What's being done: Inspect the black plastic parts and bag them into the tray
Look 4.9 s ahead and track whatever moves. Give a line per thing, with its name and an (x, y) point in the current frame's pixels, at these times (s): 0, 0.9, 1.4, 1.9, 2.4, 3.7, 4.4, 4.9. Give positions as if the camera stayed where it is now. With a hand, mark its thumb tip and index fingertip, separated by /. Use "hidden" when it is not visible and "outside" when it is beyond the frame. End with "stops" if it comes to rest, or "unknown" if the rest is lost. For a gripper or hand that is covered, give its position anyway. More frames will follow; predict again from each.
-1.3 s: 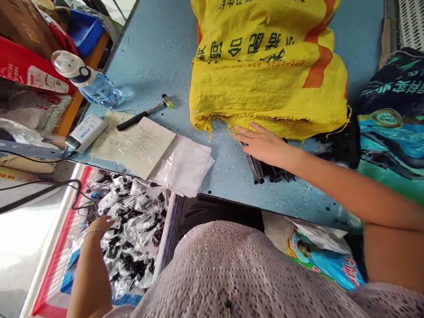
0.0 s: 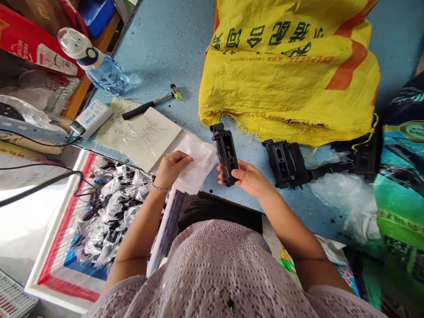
black plastic part: (225, 155) (205, 161) hidden hidden hidden hidden hidden hidden
black plastic part: (277, 164) (277, 164) (277, 164) (277, 164) (256, 164) (204, 169) hidden hidden
small clear plastic bag: (195, 163) (201, 157) hidden hidden hidden hidden hidden hidden
left hand: (186, 160)/(182, 163) (202, 190)/(213, 174) (116, 196)/(117, 193) (136, 185)/(132, 193) (189, 160)/(186, 165) (183, 180)/(194, 161) (110, 192)/(112, 187) (167, 200)/(172, 197)
right hand: (224, 173)/(217, 168) (201, 176)/(196, 167) (203, 187)/(198, 184) (259, 175)/(247, 168) (261, 162)/(261, 161) (202, 181)/(202, 168) (201, 185)/(197, 180) (280, 169)/(278, 159)

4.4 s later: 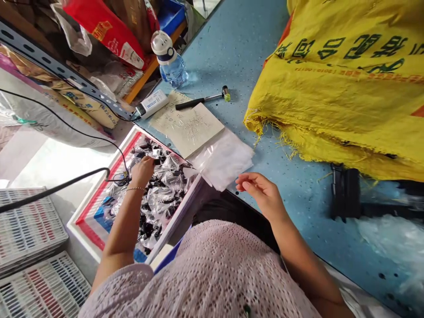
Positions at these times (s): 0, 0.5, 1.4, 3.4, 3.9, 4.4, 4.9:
yellow woven sack: (344, 88) (344, 88) (344, 88) (344, 88) (344, 88) (344, 88) outside
black plastic part: (346, 191) (352, 189) (250, 171) hidden hidden hidden hidden
left hand: (147, 169)/(149, 165) (197, 189)/(201, 188) (213, 159)/(220, 152) unknown
right hand: (237, 184)/(233, 179) (329, 193)/(329, 182) (257, 189)/(259, 177) (246, 183)/(243, 182) (257, 174)/(249, 173) (374, 138)/(376, 122) (398, 147)/(400, 132)

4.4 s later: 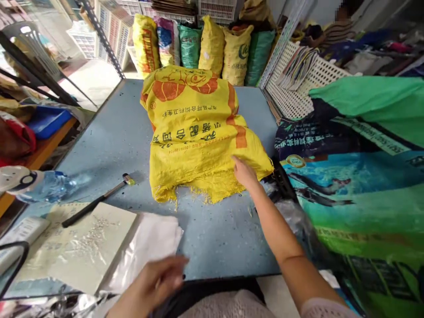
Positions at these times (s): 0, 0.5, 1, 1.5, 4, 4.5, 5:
yellow woven sack: (199, 133) (200, 128) (200, 118) (203, 124) (194, 127) (200, 145) (200, 145)
black plastic part: hidden hidden hidden hidden (233, 220) (233, 220) (225, 235)
left hand: (189, 254)/(199, 243) (170, 172)/(162, 167) (166, 139)/(160, 133) (162, 107)/(168, 109) unknown
right hand: (230, 166)/(225, 156) (241, 166)/(237, 157) (237, 145)/(240, 131) (233, 132)/(229, 124) (226, 142)/(225, 143) (245, 146)/(246, 144) (245, 222)/(246, 205)

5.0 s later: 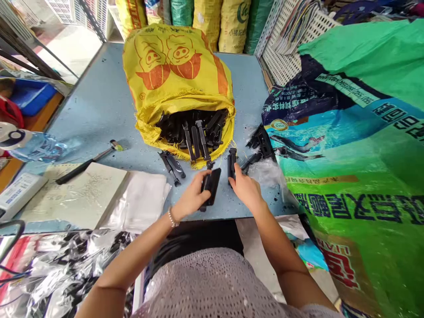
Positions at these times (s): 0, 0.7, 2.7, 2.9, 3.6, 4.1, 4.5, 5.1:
black plastic part: (204, 183) (191, 201) (193, 172) (197, 185) (217, 188) (213, 186) stops
black plastic part: (172, 166) (172, 166) (172, 166) (172, 166) (172, 166) (187, 185) (186, 180) (179, 181)
right hand: (225, 178)/(228, 165) (197, 185)/(199, 184) (180, 191)/(189, 202) (183, 192)/(193, 202) (203, 171)/(213, 179) (189, 166)/(192, 170) (184, 172)/(190, 170) (178, 208)/(184, 202)

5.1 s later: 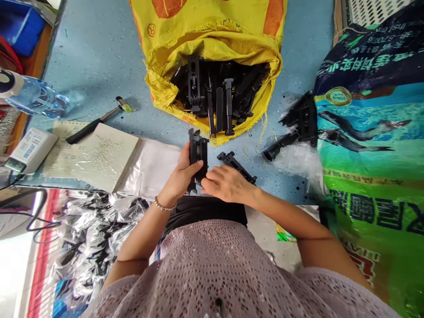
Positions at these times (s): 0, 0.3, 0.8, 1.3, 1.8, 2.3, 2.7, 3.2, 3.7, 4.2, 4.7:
black plastic part: (197, 159) (213, 173) (232, 169) stops
black plastic part: (229, 106) (229, 106) (211, 125) (198, 159) (201, 170) (221, 166) stops
black plastic part: (219, 110) (219, 110) (219, 110) (219, 110) (219, 105) (199, 141) (202, 162) (187, 160) (208, 158) stops
black plastic part: (194, 83) (194, 83) (194, 83) (194, 83) (194, 83) (194, 83) (194, 83) (194, 83) (196, 78) (195, 158) (189, 166)
left hand: (193, 161)/(187, 140) (201, 167)/(193, 152) (202, 152)/(194, 131) (193, 152)/(196, 148) (191, 162)/(189, 157) (196, 147)/(186, 133) (192, 155)/(203, 155) (185, 155)/(182, 150) (195, 160)/(190, 148) (193, 147)/(195, 154) (185, 150)/(193, 148)
right hand: (195, 188)/(201, 182) (208, 137)/(214, 136) (214, 148)/(220, 152) (200, 153)/(206, 157) (208, 125)/(217, 128) (197, 164)/(206, 164) (208, 138)/(207, 148) (200, 155)/(204, 159) (183, 93)/(194, 103) (195, 144)/(199, 142) (184, 197)/(192, 193)

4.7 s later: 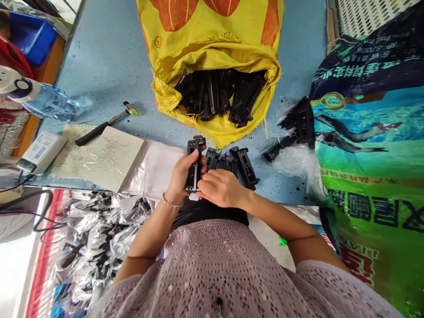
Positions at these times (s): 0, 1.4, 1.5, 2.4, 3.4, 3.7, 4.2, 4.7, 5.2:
black plastic part: (212, 160) (212, 160) (212, 160) (212, 160) (212, 160) (190, 148) (163, 165) (164, 167) (124, 215)
black plastic part: (194, 164) (196, 159) (192, 156) (161, 180) hidden hidden hidden hidden hidden
small clear plastic bag: hidden hidden hidden hidden (159, 170) (162, 166) (160, 173) (164, 167) (139, 209)
left hand: (190, 151)/(197, 150) (163, 174)/(161, 177) (159, 172)/(156, 175) (156, 195)/(161, 179) unknown
right hand: (188, 196)/(195, 192) (203, 173)/(201, 169) (196, 171)/(192, 169) (170, 184)/(170, 192) (207, 155)/(200, 153) (197, 166)/(198, 140) (169, 174)/(166, 173) (170, 183)/(175, 154) (180, 211)/(169, 197)

